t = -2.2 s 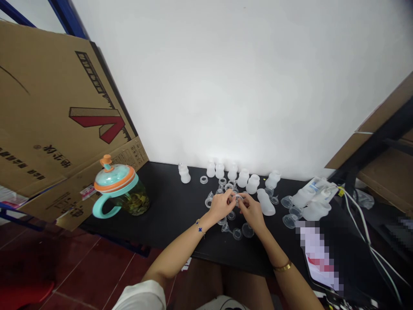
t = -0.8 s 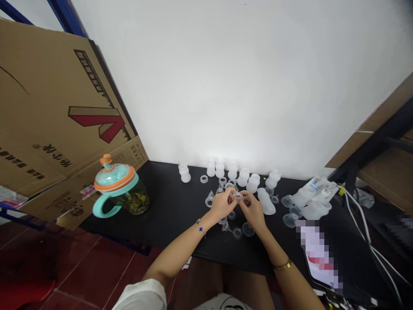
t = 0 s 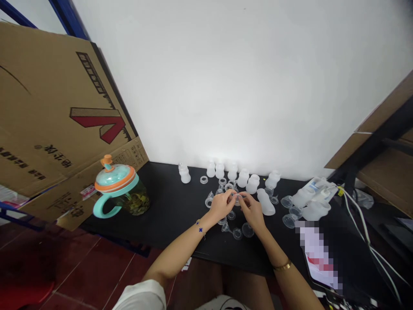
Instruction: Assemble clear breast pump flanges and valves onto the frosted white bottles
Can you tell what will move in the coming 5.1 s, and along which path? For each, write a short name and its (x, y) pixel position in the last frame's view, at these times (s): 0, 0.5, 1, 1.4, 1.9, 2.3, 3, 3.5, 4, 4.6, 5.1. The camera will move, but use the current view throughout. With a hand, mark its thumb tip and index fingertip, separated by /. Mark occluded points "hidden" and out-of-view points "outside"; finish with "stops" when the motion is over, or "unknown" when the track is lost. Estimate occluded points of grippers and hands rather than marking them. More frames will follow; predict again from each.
left hand: (236, 196)/(237, 195) (236, 197)/(237, 196) (236, 197)/(237, 196) (235, 198)/(238, 195) (235, 198)/(237, 196) (236, 198)/(237, 195) (232, 195)/(234, 195) (240, 202)/(238, 187) (235, 191)/(239, 186) (233, 189)/(237, 196) (234, 190)/(238, 191)

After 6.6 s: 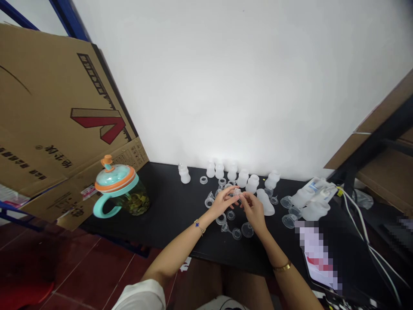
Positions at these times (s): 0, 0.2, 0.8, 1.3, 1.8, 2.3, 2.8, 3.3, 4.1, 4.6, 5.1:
left hand: (239, 196)/(240, 187) (237, 194)/(239, 192) (237, 194)/(237, 192) (238, 195)/(238, 191) (237, 195)/(238, 191) (237, 193)/(237, 190) (235, 191)/(238, 196) (239, 198)/(237, 191) stops
right hand: (241, 196)/(240, 197) (239, 197)/(241, 193) (240, 197)/(241, 193) (241, 197)/(240, 197) (240, 197)/(240, 196) (239, 198)/(239, 195) (239, 198)/(239, 197) (244, 194)/(244, 188) (242, 196)/(241, 189) (253, 189)/(254, 178) (255, 187)/(256, 179)

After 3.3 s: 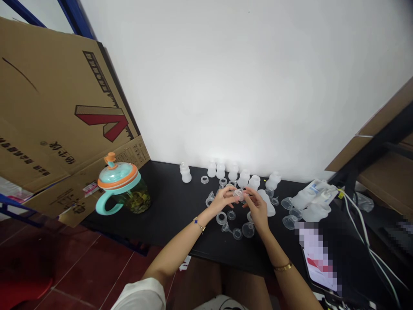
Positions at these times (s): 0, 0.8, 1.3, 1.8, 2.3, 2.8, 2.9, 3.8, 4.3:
clear collar ring with silicone insert: (239, 194) (238, 192) (235, 190) (237, 191) (240, 195) (244, 204) (246, 207) (237, 189) (239, 190)
frosted white bottle: (254, 183) (254, 183) (252, 184) (253, 186) (255, 185) (245, 191) (243, 193) (230, 183) (232, 183)
left hand: (240, 198)/(238, 192) (238, 195)/(236, 193) (236, 191)/(234, 190) (237, 192)/(236, 190) (241, 200)/(241, 189) (243, 212)/(246, 198) (243, 215)/(247, 201) (238, 194)/(238, 186) (239, 195)/(240, 187)
right hand: (245, 195)/(244, 188) (243, 196)/(241, 189) (254, 189)/(254, 179) (256, 188)/(256, 180) (258, 188)/(258, 186) (253, 194)/(255, 189) (251, 194)/(253, 188) (241, 198)/(242, 189) (241, 197)/(243, 189)

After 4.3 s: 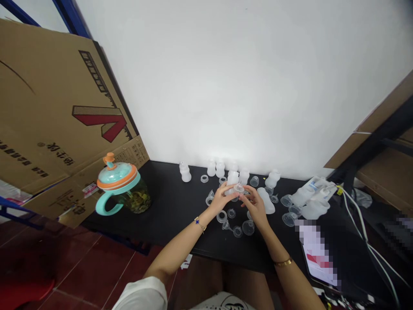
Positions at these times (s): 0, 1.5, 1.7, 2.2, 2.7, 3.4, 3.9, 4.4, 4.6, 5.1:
clear collar ring with silicone insert: (239, 189) (250, 186) (250, 186) (251, 186) (252, 185) (256, 188) (251, 187) stops
frosted white bottle: (232, 182) (229, 183) (230, 183) (231, 183) (231, 184) (231, 187) (233, 189) (236, 192) stops
left hand: (239, 193)/(240, 186) (234, 192)/(228, 177) (233, 192)/(229, 177) (235, 192)/(231, 179) (235, 193)/(231, 179) (232, 185)/(235, 185) (236, 191)/(236, 182) (239, 195)/(237, 185) (240, 197)/(237, 188) (240, 200)/(236, 188)
right hand: (241, 195)/(242, 187) (256, 186)/(250, 188) (255, 186)/(251, 188) (256, 186)/(250, 187) (256, 186)/(251, 187) (260, 185)/(253, 189) (255, 187)/(251, 186) (256, 188)/(257, 186) (257, 188)/(257, 187) (255, 188)/(253, 185)

